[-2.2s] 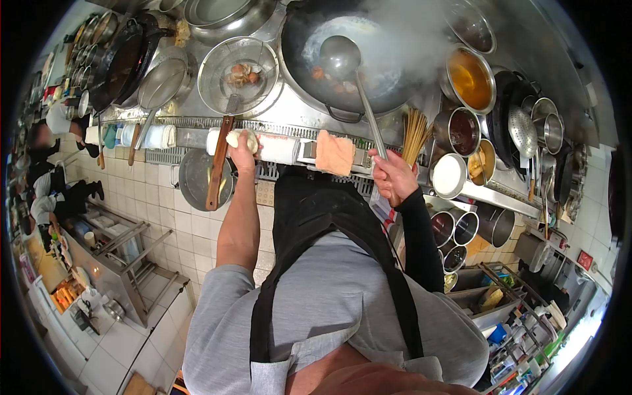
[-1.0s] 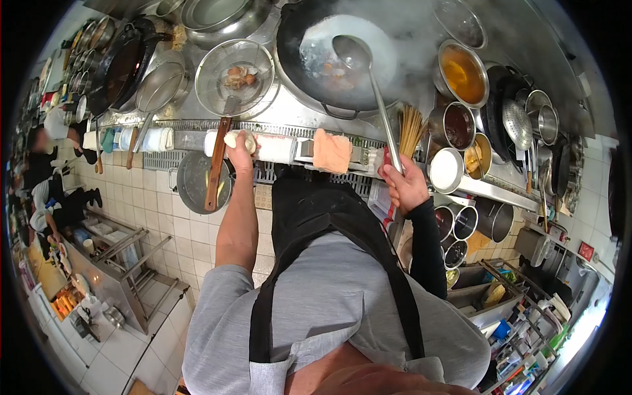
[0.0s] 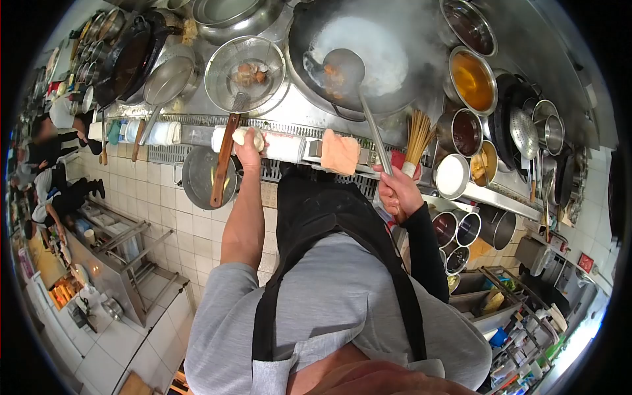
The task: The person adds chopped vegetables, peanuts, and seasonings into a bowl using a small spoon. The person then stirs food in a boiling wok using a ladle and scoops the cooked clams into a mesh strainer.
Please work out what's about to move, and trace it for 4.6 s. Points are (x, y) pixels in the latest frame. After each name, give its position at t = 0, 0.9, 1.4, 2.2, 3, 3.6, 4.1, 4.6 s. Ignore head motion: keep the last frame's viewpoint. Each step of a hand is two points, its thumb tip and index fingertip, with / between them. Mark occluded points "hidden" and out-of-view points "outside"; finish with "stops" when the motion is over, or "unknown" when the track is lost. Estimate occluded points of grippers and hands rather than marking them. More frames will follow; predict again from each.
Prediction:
long-handled metal ladle: (366, 109) (368, 100) (316, 88) (405, 71) (360, 85) (360, 77) (370, 101) (372, 112)
right hand: (384, 173)/(375, 169) (390, 159)/(376, 153) (355, 149)/(341, 146) (388, 118)/(392, 115) (370, 140)/(367, 135) (366, 134)/(368, 126) (386, 166)/(381, 159) (390, 176)/(379, 170)

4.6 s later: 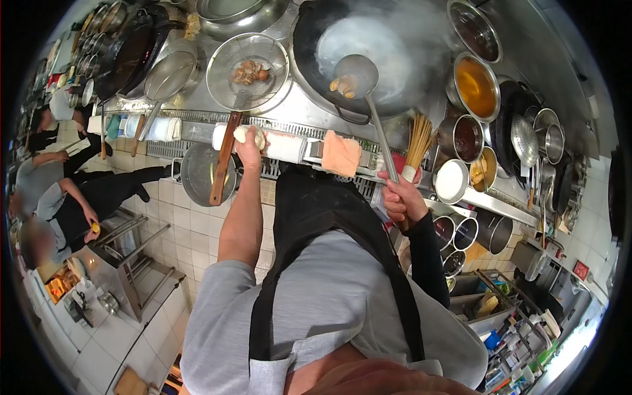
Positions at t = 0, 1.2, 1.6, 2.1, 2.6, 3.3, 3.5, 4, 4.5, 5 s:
long-handled metal ladle: (375, 117) (278, 87) (383, 66) (381, 97) (365, 98) (362, 93) (369, 104) (358, 109) (319, 92) (359, 68)
right hand: (391, 181)/(380, 174) (297, 134)/(295, 129) (378, 126)/(386, 115) (389, 137)/(380, 135) (372, 161)/(371, 152) (375, 156)/(375, 148) (380, 171)/(378, 162) (363, 182)/(363, 170) (339, 161)/(332, 152) (356, 133)/(360, 122)

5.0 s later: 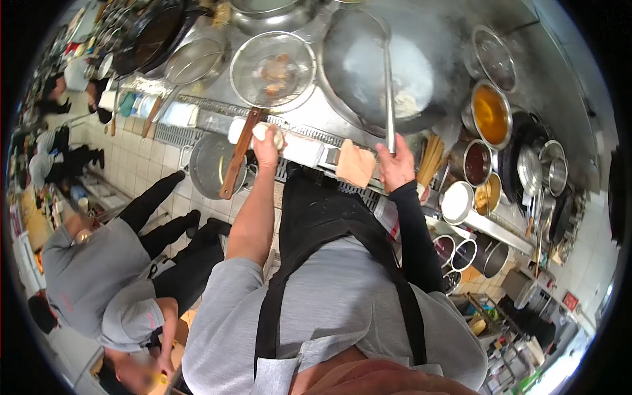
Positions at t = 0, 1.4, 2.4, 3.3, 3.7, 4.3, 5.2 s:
long-handled metal ladle: (389, 84) (404, 120) (377, 118) (424, 102) (396, 110) (398, 128) (401, 114)
right hand: (378, 146)/(383, 136) (408, 184)/(405, 175) (390, 188)/(379, 179) (407, 139)/(408, 136) (398, 156)/(390, 150) (397, 198)/(393, 188) (409, 180)/(411, 168)

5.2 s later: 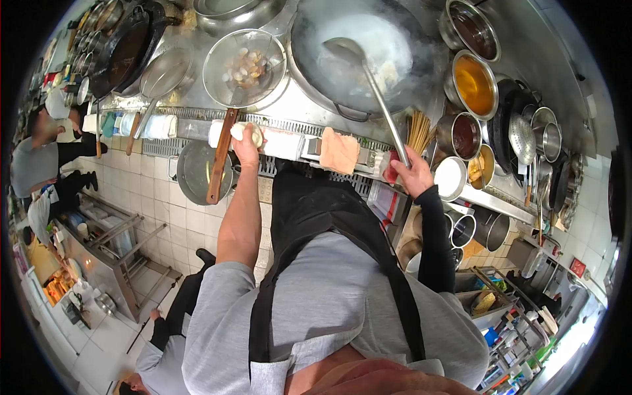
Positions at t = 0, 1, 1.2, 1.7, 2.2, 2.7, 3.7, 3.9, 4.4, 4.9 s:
long-handled metal ladle: (377, 94) (357, 102) (361, 110) (364, 113) (292, 93) (390, 68) (365, 99) (368, 101) (375, 108) (361, 109)
right hand: (394, 162)/(395, 148) (365, 174)/(361, 165) (368, 186)/(366, 175) (376, 182)/(366, 173) (309, 141)/(304, 137) (377, 122)/(384, 113) (373, 168)/(369, 158) (374, 171)/(372, 159) (384, 179)/(379, 169) (363, 189)/(363, 177)

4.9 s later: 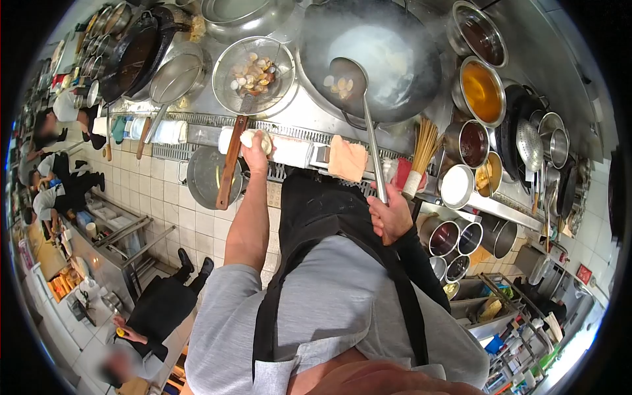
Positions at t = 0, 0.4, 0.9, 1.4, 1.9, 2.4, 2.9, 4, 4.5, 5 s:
long-handled metal ladle: (368, 118) (329, 97) (382, 80) (393, 105) (381, 111) (384, 114) (381, 103) (366, 114) (365, 117) (372, 125)
right hand: (369, 199)/(370, 186) (345, 178)/(339, 168) (373, 137)/(378, 125) (394, 160)/(388, 152) (387, 175)/(382, 167) (391, 184)/(386, 173) (396, 175)/(401, 160) (373, 175)/(365, 167) (368, 190)/(365, 178) (384, 197)/(374, 187)

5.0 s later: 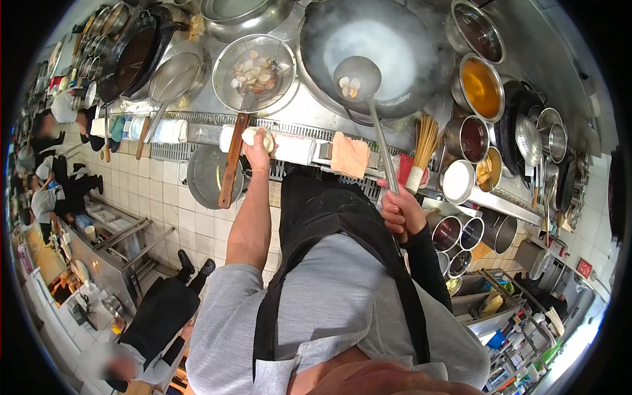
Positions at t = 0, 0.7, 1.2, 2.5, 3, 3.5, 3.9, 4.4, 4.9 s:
long-handled metal ladle: (376, 120) (305, 77) (397, 91) (380, 98) (375, 93) (369, 104) (370, 104) (334, 95) (289, 82)
right hand: (389, 191)/(379, 182) (318, 137)/(321, 122) (390, 138)/(389, 136) (391, 149)/(384, 148) (384, 135)/(374, 134) (385, 164)/(376, 161) (379, 170)/(375, 166) (368, 156)/(354, 155) (310, 135)/(316, 125)

